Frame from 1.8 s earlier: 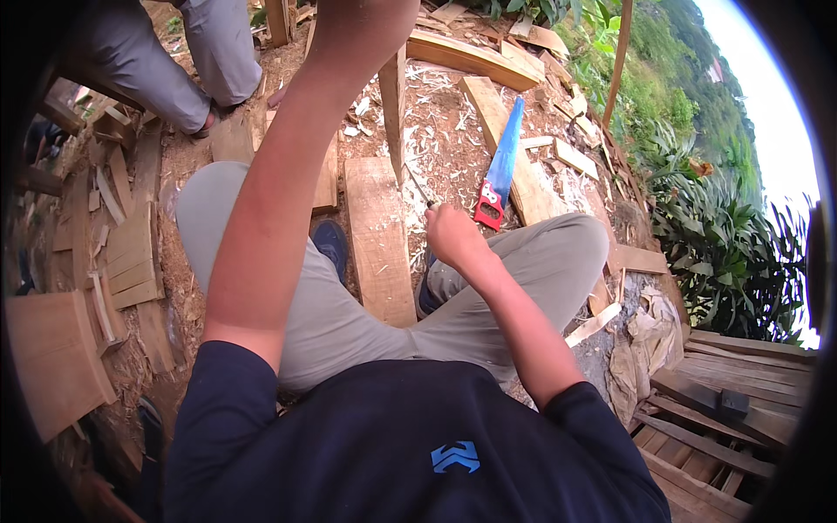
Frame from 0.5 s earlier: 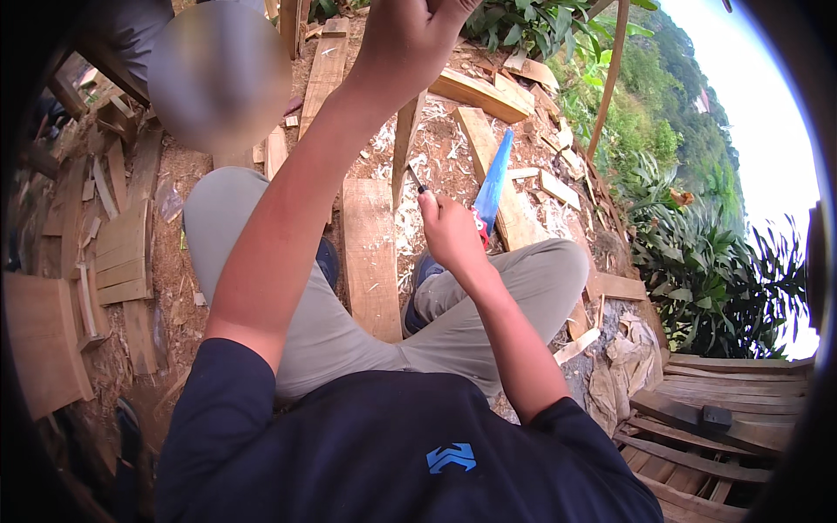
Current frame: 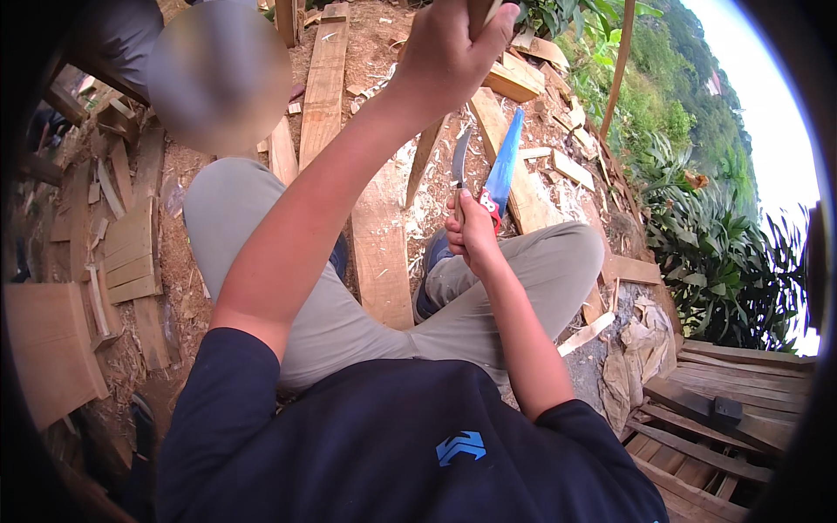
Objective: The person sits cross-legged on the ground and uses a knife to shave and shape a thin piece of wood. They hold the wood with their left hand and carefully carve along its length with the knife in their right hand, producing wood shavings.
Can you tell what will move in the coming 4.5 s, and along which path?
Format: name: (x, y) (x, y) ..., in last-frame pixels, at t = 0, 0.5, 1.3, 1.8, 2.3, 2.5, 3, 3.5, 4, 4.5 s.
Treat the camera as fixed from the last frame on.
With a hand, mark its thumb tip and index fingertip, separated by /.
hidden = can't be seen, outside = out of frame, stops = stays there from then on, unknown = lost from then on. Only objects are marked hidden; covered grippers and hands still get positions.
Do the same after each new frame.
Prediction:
curved wooden slat: (433, 128) (444, 94) (469, 79) (462, 72) (441, 69) (441, 64) (426, 60) (420, 51) (415, 50) (404, 50)
carving knife: (458, 174) (461, 160) (417, 178) (433, 174) (477, 127) (421, 203) (467, 137) (425, 161) (410, 178) (410, 175)
left hand: (506, 7)/outside outside outside outside outside outside outside outside outside outside
right hand: (465, 191)/(450, 207) (466, 181)/(459, 198) (419, 198)/(422, 207) (432, 193)/(436, 197) (473, 152)/(465, 160) (424, 210)/(426, 220) (460, 163)/(459, 171) (430, 178)/(424, 199) (413, 196)/(414, 210) (412, 193)/(420, 202)

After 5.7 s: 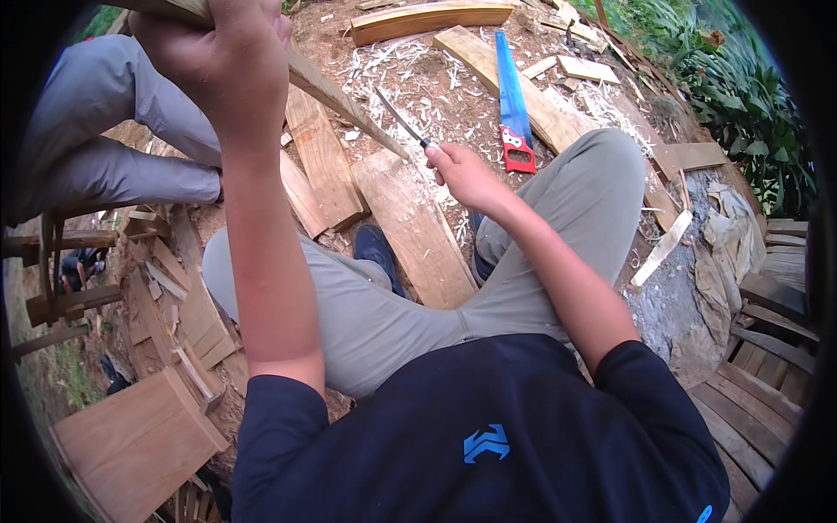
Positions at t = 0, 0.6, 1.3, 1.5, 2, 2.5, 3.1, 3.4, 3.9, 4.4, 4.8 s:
curved wooden slat: (298, 71) (279, 75) (263, 79) (261, 79) (275, 74) (287, 62) (267, 67) (263, 69) (275, 73) (287, 66) (298, 65)
carving knife: (417, 136) (429, 165) (396, 147) (412, 106) (395, 145) (396, 146) (406, 112) (390, 150) (397, 102) (378, 136) (377, 111)
left hand: outside outside/(175, 14) outside/(161, 26) outside/(159, 28) outside/(176, 12) outside/(193, 11) outside/(172, 31) (174, 8)/(175, 31) (149, 43)/(198, 25) (177, 11)/(200, 31) (188, 4)/(218, 24)
right hand: (428, 150)/(431, 165) (437, 175)/(448, 186) (413, 158)/(418, 178) (419, 126)/(429, 133) (407, 154)/(412, 174) (406, 167)/(418, 168) (411, 135)/(419, 139) (399, 165)/(405, 176) (405, 124)/(415, 132) (388, 158)/(405, 159) (384, 134)/(400, 134)

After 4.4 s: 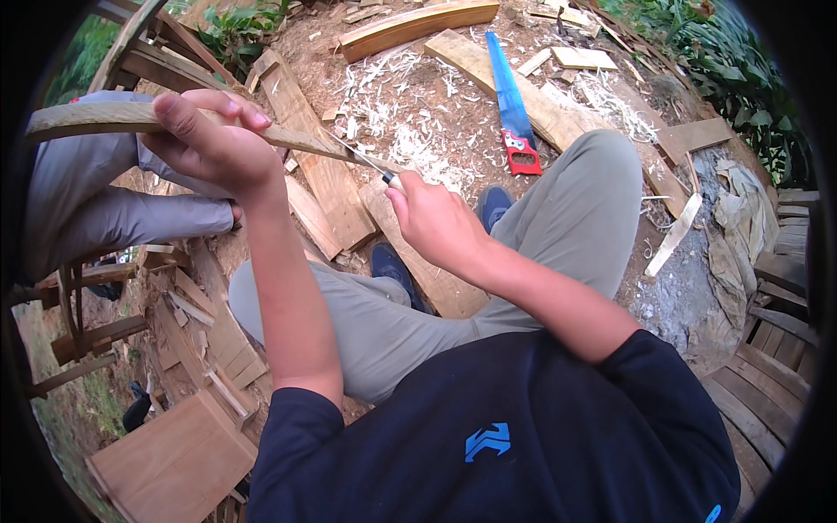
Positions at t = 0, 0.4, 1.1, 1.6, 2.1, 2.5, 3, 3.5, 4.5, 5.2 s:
curved wooden slat: (277, 135) (287, 135) (277, 124) (279, 121) (275, 120) (275, 117) (261, 136) (281, 199) (304, 182) (307, 167)
carving knife: (381, 171) (376, 151) (394, 172) (392, 139) (399, 171) (398, 165) (396, 176) (392, 191) (397, 183) (382, 173)
left hand: (152, 106)/(184, 108) (161, 99)/(199, 101) (188, 69)/(190, 77) (198, 66)/(194, 75) (202, 68)/(195, 78) (197, 66)/(202, 77) (180, 103)/(210, 113) (162, 195)/(185, 205) (185, 149)/(216, 176) (197, 118)/(219, 151)
right hand: (393, 194)/(409, 191) (385, 174)/(401, 170) (404, 184)/(421, 185) (398, 180)/(412, 181) (410, 190)/(422, 204) (413, 183)/(433, 192) (401, 190)/(414, 215) (411, 191)/(410, 217) (412, 183)/(423, 215) (400, 189)/(414, 203)

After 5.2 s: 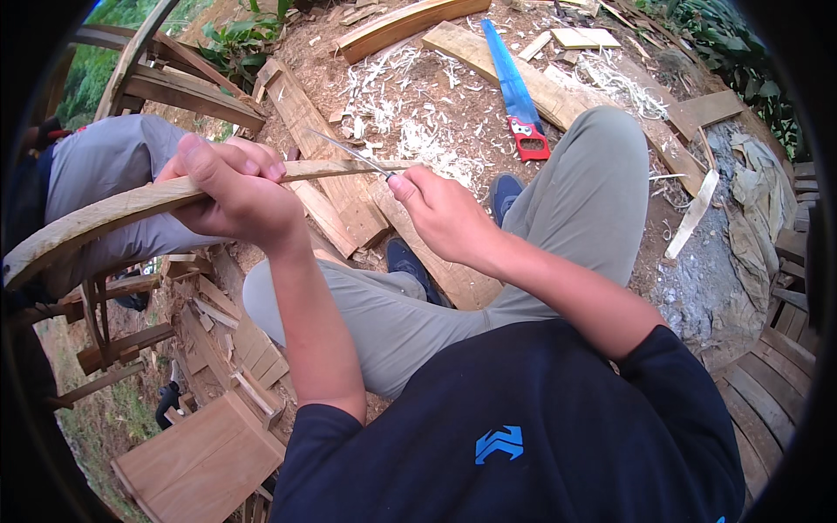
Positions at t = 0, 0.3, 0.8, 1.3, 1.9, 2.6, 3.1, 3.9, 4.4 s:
curved wooden slat: (290, 170) (287, 171) (296, 161) (270, 173) (234, 109) (308, 132) (306, 110) (321, 112) (318, 111)
carving knife: (379, 169) (396, 175) (399, 170) (438, 141) (438, 178) (435, 170) (450, 106) (431, 176) (454, 198)
left hand: (185, 138)/(209, 163) (185, 140)/(208, 164) (204, 106)/(214, 136) (182, 139)/(181, 161) (268, 72)/(265, 102) (239, 55)/(234, 86) (230, 17)/(226, 40) (260, 9)/(246, 47) (248, 14)/(241, 53)
right hand: (397, 183)/(415, 196) (410, 181)/(422, 198) (404, 184)/(431, 190) (442, 147)/(465, 154) (442, 183)/(464, 189) (450, 170)/(439, 188) (455, 127)/(460, 140) (446, 182)/(443, 197) (465, 219)/(466, 214)

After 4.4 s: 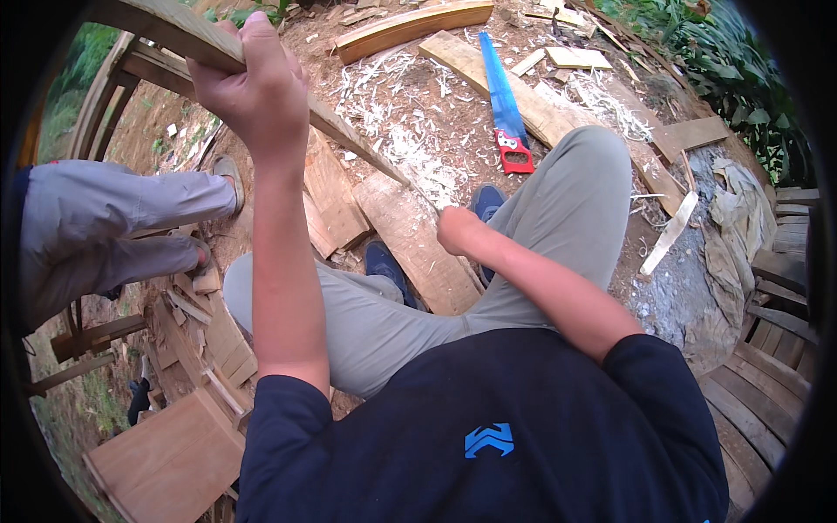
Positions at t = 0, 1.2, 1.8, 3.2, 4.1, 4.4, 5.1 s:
curved wooden slat: (318, 115) (275, 137) (264, 138) (261, 146) stops
carving knife: (434, 207) (409, 182) (425, 177) (419, 190) (403, 167) (401, 187) (409, 190)
left hand: (261, 12)/(250, 50) (213, 64)/(207, 104) (206, 74)/(192, 105) (200, 86)/(188, 126) (206, 77)/(198, 111) stops
right hand: (444, 228)/(445, 222) (418, 187)/(415, 210) (427, 189)/(436, 206) (425, 206)/(437, 209) (405, 194)/(418, 194) (409, 198)/(423, 197) (420, 208)/(431, 207)

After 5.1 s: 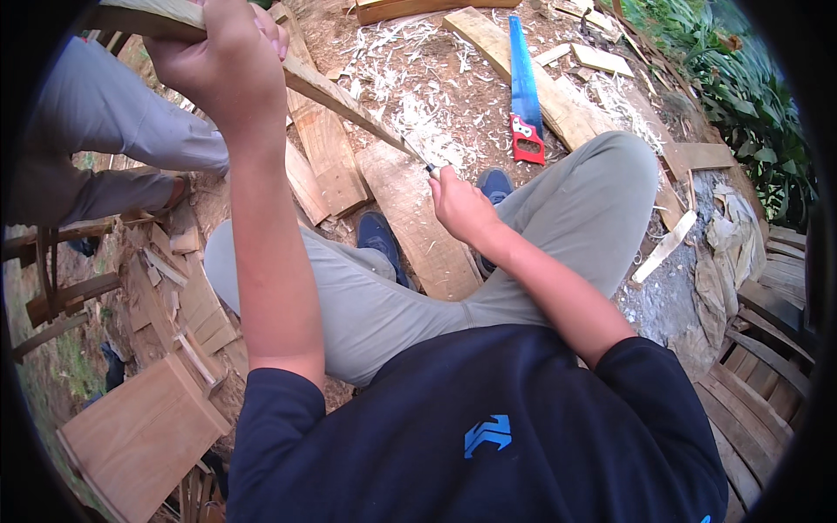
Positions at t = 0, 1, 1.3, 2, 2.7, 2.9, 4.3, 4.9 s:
carving knife: (425, 161) (424, 160) (437, 116) (433, 118) (429, 142) (447, 193) (425, 169) (428, 172)
left hand: outside/(222, 20) outside/(214, 30) outside/(212, 36) outside/(209, 35) outside/(202, 37) outside/(206, 21) outside/(212, 17) outside/(217, 9)
right hand: (435, 182)/(446, 183) (430, 174)/(440, 177) (444, 134)/(451, 147) (440, 132)/(450, 144) (431, 167)/(443, 177) (447, 193)/(457, 198) (431, 175)/(425, 196) (429, 184)/(439, 189)

